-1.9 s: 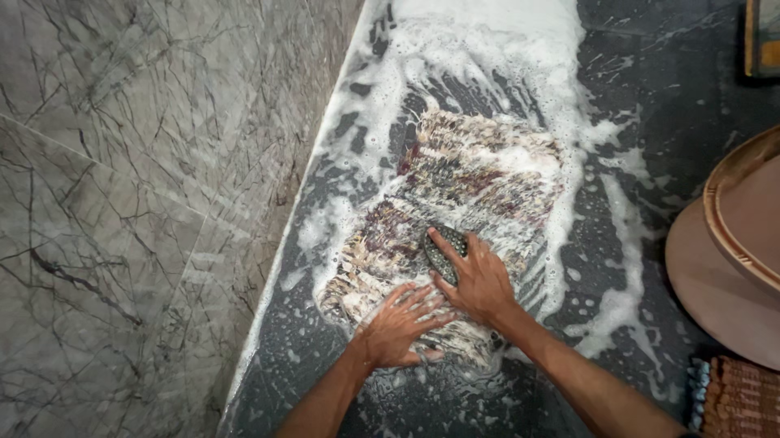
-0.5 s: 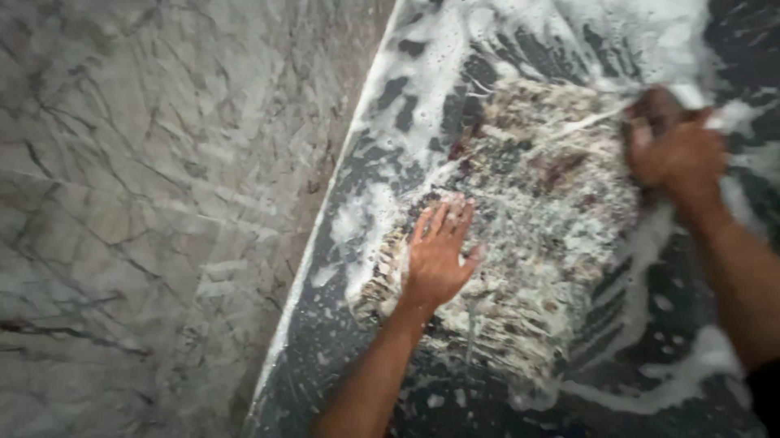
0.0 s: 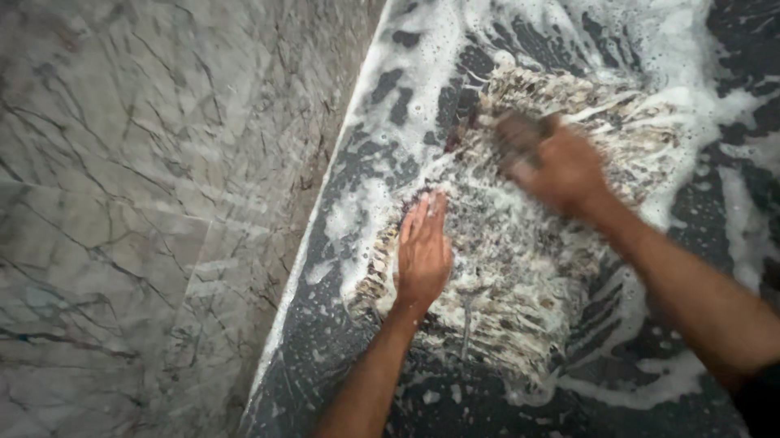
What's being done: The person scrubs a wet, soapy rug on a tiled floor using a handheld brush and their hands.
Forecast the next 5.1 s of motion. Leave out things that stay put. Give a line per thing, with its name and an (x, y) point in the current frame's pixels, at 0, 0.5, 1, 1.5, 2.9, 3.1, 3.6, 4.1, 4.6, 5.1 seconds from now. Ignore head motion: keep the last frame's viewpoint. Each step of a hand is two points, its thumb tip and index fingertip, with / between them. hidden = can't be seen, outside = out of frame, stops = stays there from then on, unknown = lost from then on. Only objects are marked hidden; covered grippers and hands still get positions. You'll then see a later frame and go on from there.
dark oval scrub brush: (522, 142) (476, 162) (455, 191) (509, 168) (528, 181) (506, 218) (495, 279) (472, 271) (565, 210) (638, 177)
left hand: (442, 240)/(437, 202) (434, 237)/(426, 202) (439, 237)/(426, 198) (442, 237)/(430, 196) (446, 240)/(443, 205) (431, 232)/(433, 198) (434, 233)/(437, 198) (425, 232)/(432, 196) (425, 236)/(429, 201) (433, 235)/(431, 200)
right hand: (506, 168)/(525, 145) (468, 190)/(484, 155) (445, 208)/(437, 171) (487, 193)/(488, 147) (510, 179)/(509, 167) (488, 251)/(479, 209) (482, 307)/(472, 263) (461, 274)/(464, 240) (554, 226)/(571, 198) (605, 172)/(624, 156)

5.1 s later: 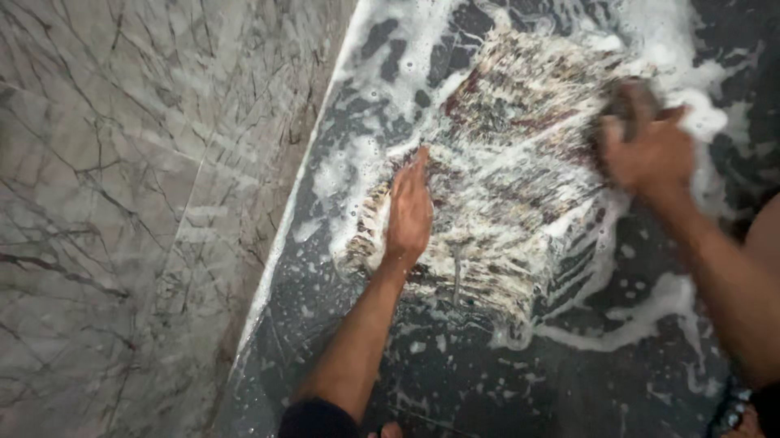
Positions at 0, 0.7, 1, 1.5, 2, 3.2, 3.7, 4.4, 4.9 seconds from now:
dark oval scrub brush: (628, 122) (465, 230) (625, 149) (577, 151) (585, 158) (546, 65) (570, 49) (469, 104) (608, 82)
left hand: (422, 187)/(420, 150) (416, 186)/(415, 150) (416, 185)/(415, 150) (444, 183)/(437, 151) (509, 247)/(495, 193) (432, 198)/(409, 165) (432, 203)/(408, 166) (435, 203)/(408, 170) (450, 203)/(410, 165)
right hand: (596, 117)/(614, 102) (472, 221)/(476, 205) (583, 167)/(609, 137) (554, 173)/(570, 133) (562, 186)/(580, 127) (516, 71)/(530, 45) (531, 51)/(537, 25) (456, 122)/(464, 89) (569, 93)/(584, 59)

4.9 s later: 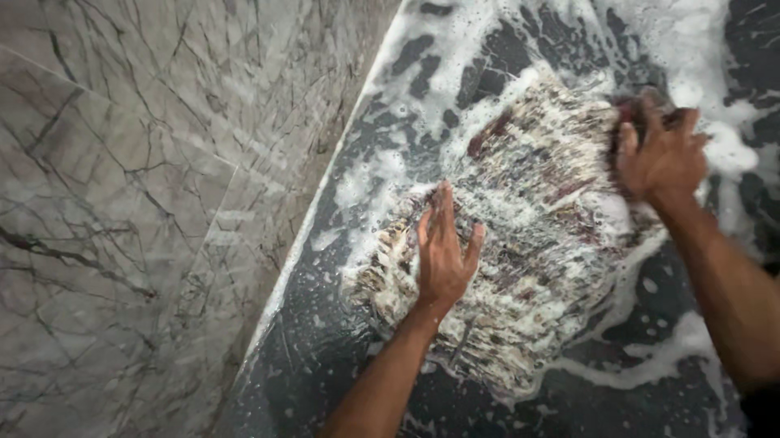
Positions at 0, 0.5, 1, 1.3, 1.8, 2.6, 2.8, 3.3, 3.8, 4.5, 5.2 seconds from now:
dark oval scrub brush: (642, 128) (680, 148) (556, 191) (553, 207) (638, 149) (490, 251) (626, 181) (512, 230) (604, 165) (596, 179) (482, 234)
left hand: (479, 228)/(443, 187) (482, 230)/(445, 190) (473, 225)/(441, 188) (462, 222)/(437, 186) (460, 228)/(447, 187) (448, 221)/(436, 182) stops
right hand: (604, 133)/(620, 103) (637, 161)/(659, 124) (552, 215)/(560, 189) (518, 222)/(524, 196) (618, 153)/(626, 122) (491, 271)/(485, 232) (605, 205)/(620, 177) (519, 255)/(500, 226) (576, 181)/(607, 140) (567, 199)/(565, 163) (489, 248)/(485, 203)

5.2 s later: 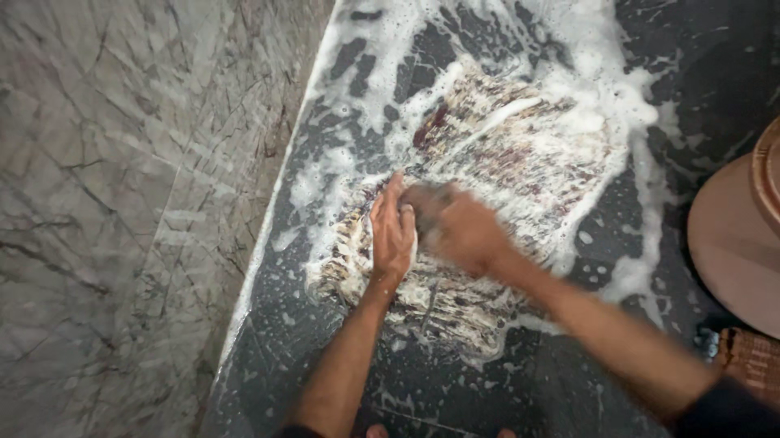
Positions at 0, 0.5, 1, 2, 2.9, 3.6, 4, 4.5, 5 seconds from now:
dark oval scrub brush: (430, 213) (567, 134) (552, 129) (445, 154) (448, 127) (447, 239) (490, 201) (588, 157) (581, 173)
left hand: (403, 206)/(393, 172) (401, 207)/(392, 174) (401, 203)/(390, 169) (411, 201)/(391, 168) (416, 200)/(396, 164) (412, 202)/(396, 167) (409, 200)/(395, 165) (463, 239)/(448, 202) (482, 290)/(499, 255)
right hand: (438, 225)/(429, 184) (539, 156)/(546, 116) (519, 146)/(529, 101) (438, 180)/(436, 138) (437, 146)/(444, 105) (451, 246)/(436, 204) (472, 213)/(473, 196) (564, 171)/(587, 121) (559, 194)/(578, 140)

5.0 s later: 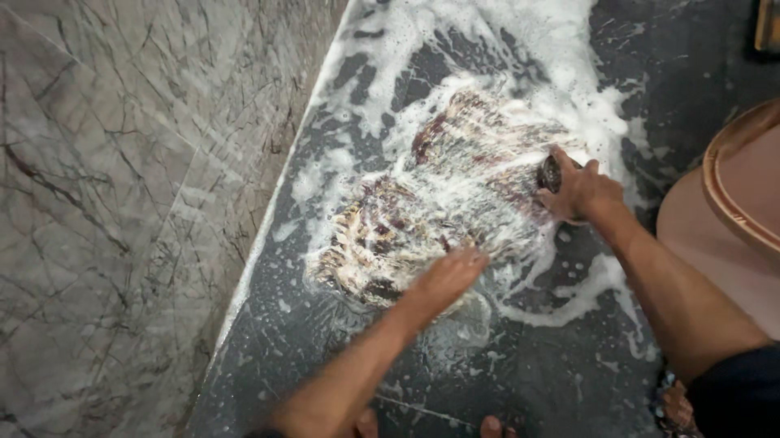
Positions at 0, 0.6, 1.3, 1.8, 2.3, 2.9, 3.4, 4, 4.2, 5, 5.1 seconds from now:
multicolored woven rug: (444, 204) (440, 212) (441, 203) (443, 207) (443, 209) (443, 219) (446, 214) (455, 208) (459, 203) (456, 216) (451, 216)
dark oval scrub brush: (558, 178) (482, 195) (555, 168) (500, 191) (505, 205) (422, 187) (472, 135) (408, 107) (444, 109) (611, 171) (611, 171)
left hand: (467, 283)/(483, 250) (422, 251)/(414, 217) (390, 218)/(384, 186) (451, 240)/(429, 192) (423, 238)/(413, 198) (385, 214)/(376, 179) (374, 212)/(369, 178) (379, 216)/(376, 183) (379, 217)/(376, 183) (353, 208)/(324, 181) (354, 218)/(330, 193)
right hand: (538, 196)/(555, 149) (479, 226)/(473, 182) (527, 192)/(537, 145) (472, 220)/(486, 167) (470, 235)/(489, 178) (393, 230)/(391, 188) (473, 159)/(470, 146) (421, 152)/(422, 130) (450, 144)/(445, 138) (551, 168)/(547, 127) (529, 147)/(512, 111)

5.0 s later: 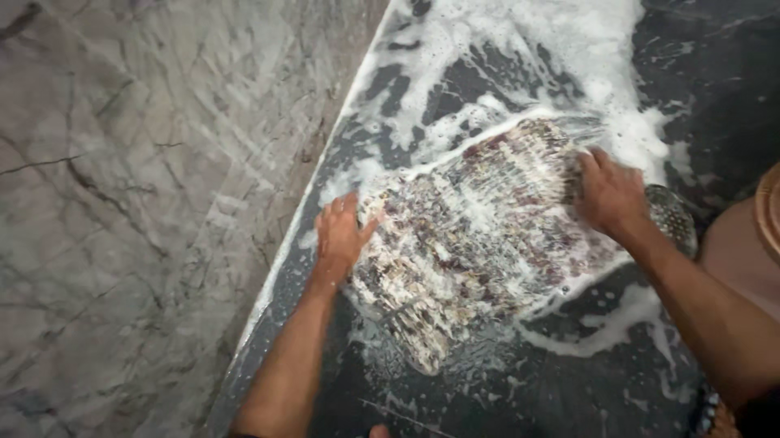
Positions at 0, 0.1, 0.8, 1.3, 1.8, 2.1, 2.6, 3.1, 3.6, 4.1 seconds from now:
multicolored woven rug: (483, 237) (478, 237) (482, 140) (482, 143) (478, 187) stops
dark oval scrub brush: (669, 219) (669, 219) (669, 219) (669, 219) (669, 219) (572, 81) (599, 107) (466, 160) (532, 156) (615, 187)
left hand: (381, 221)/(355, 193) (381, 231)/(360, 205) (359, 113)/(356, 78) (359, 194)/(381, 178) (455, 235)/(446, 194) (467, 232)/(455, 190) (470, 232)/(458, 189) (442, 208)/(438, 177) (438, 207)/(440, 177) (429, 205)/(440, 172)
right hand: (585, 194)/(583, 153) (563, 172)/(547, 135) (611, 59)/(629, 38) (623, 169)/(615, 142) (600, 134)/(609, 127) (591, 100)/(629, 95) (584, 113)/(617, 92) (449, 205)/(462, 153) (515, 186)/(546, 151) (587, 200)/(624, 180)

